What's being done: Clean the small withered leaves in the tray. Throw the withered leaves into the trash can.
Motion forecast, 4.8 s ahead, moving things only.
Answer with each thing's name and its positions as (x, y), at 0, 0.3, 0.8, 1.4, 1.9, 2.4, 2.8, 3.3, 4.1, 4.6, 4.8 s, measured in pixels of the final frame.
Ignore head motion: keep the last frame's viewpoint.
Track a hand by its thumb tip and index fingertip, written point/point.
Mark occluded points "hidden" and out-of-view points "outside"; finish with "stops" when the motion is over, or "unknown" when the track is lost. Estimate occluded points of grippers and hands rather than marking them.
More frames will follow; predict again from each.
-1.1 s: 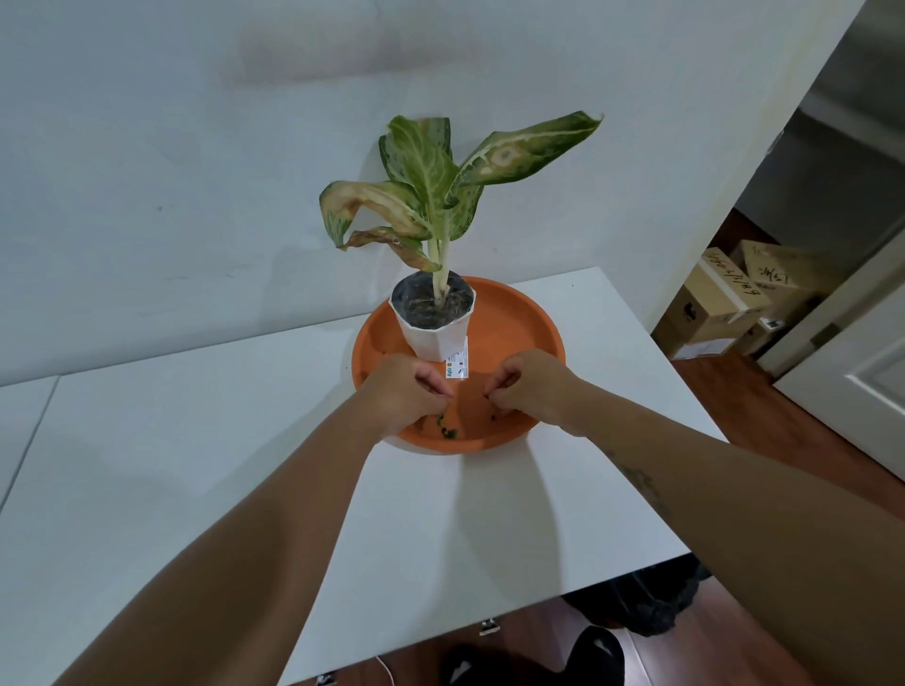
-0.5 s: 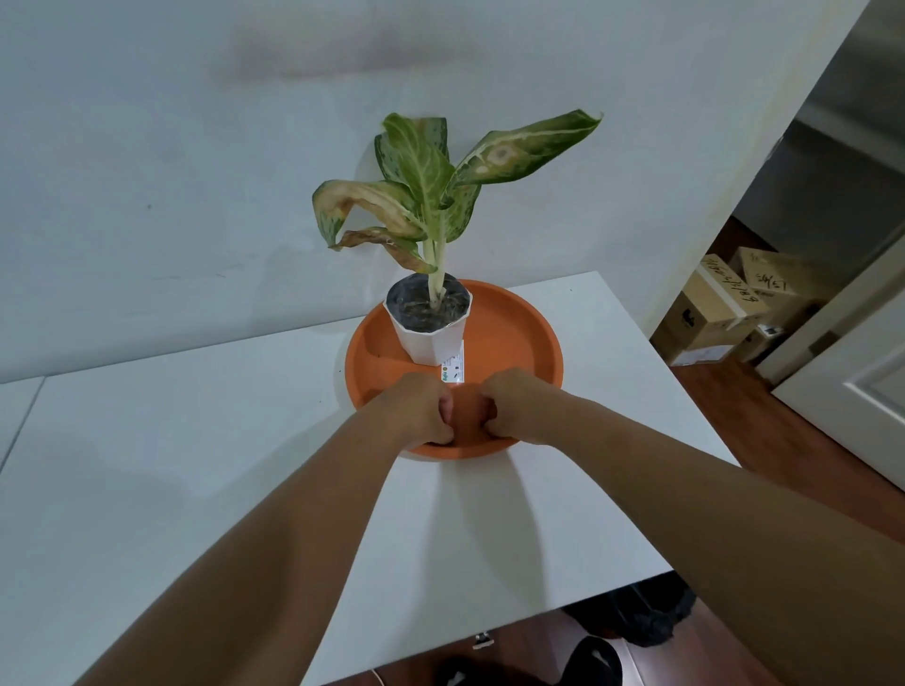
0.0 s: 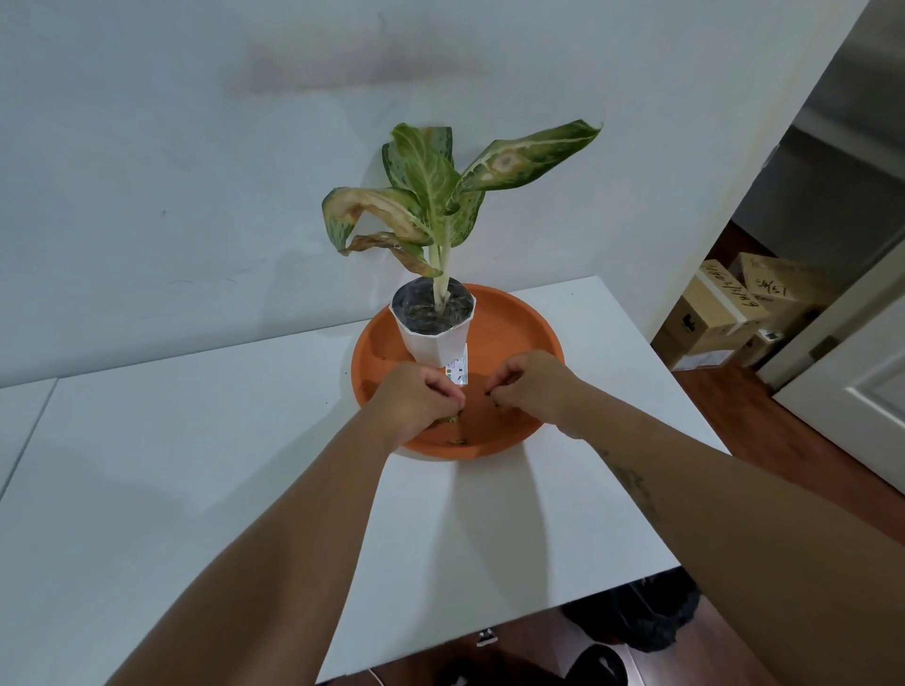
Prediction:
yellow-green withered leaf scraps: (450, 419) (448, 442) (453, 422) (459, 398) (494, 390) (618, 405) (772, 430) (848, 471) (715, 545) hidden hidden
small dark withered leaf scrap: (489, 395) (482, 392) (492, 388) (493, 375) (535, 369) (649, 378) (805, 415) (858, 470) (735, 531) hidden hidden
left hand: (462, 405)/(467, 402) (456, 428)/(465, 432) (452, 433)/(463, 437) (467, 385)/(472, 382) (499, 379)/(500, 376) (621, 394)/(626, 394) (773, 417)/(774, 416) (843, 460)/(852, 457) (711, 532)/(714, 532) (679, 541)/(681, 542) (692, 534)/(702, 538)
right hand: (497, 397)/(488, 397) (486, 395)/(479, 393) (500, 391)/(491, 389) (493, 382)/(490, 377) (536, 372)/(533, 364) (652, 381)/(651, 377) (809, 419)/(801, 410) (857, 474)/(860, 468) (734, 534)/(736, 531) (711, 544)/(714, 543) (739, 540)/(741, 542)

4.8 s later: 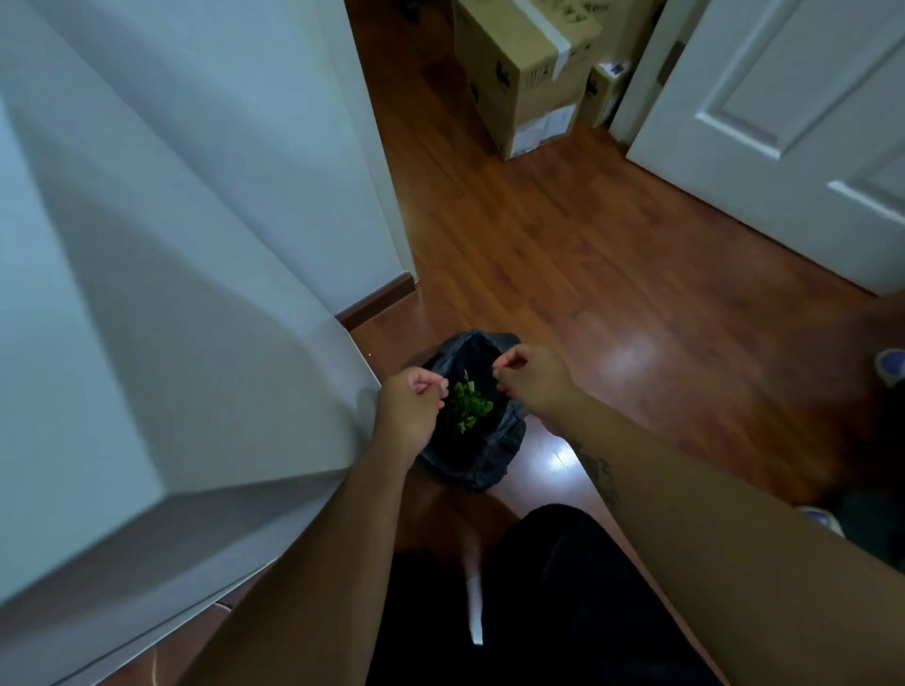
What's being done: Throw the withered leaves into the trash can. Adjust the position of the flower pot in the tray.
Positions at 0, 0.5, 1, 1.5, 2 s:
left hand: (439, 383)/(448, 386) (393, 194)/(411, 198) outside outside outside
right hand: (501, 370)/(496, 374) (510, 187)/(494, 199) outside unknown

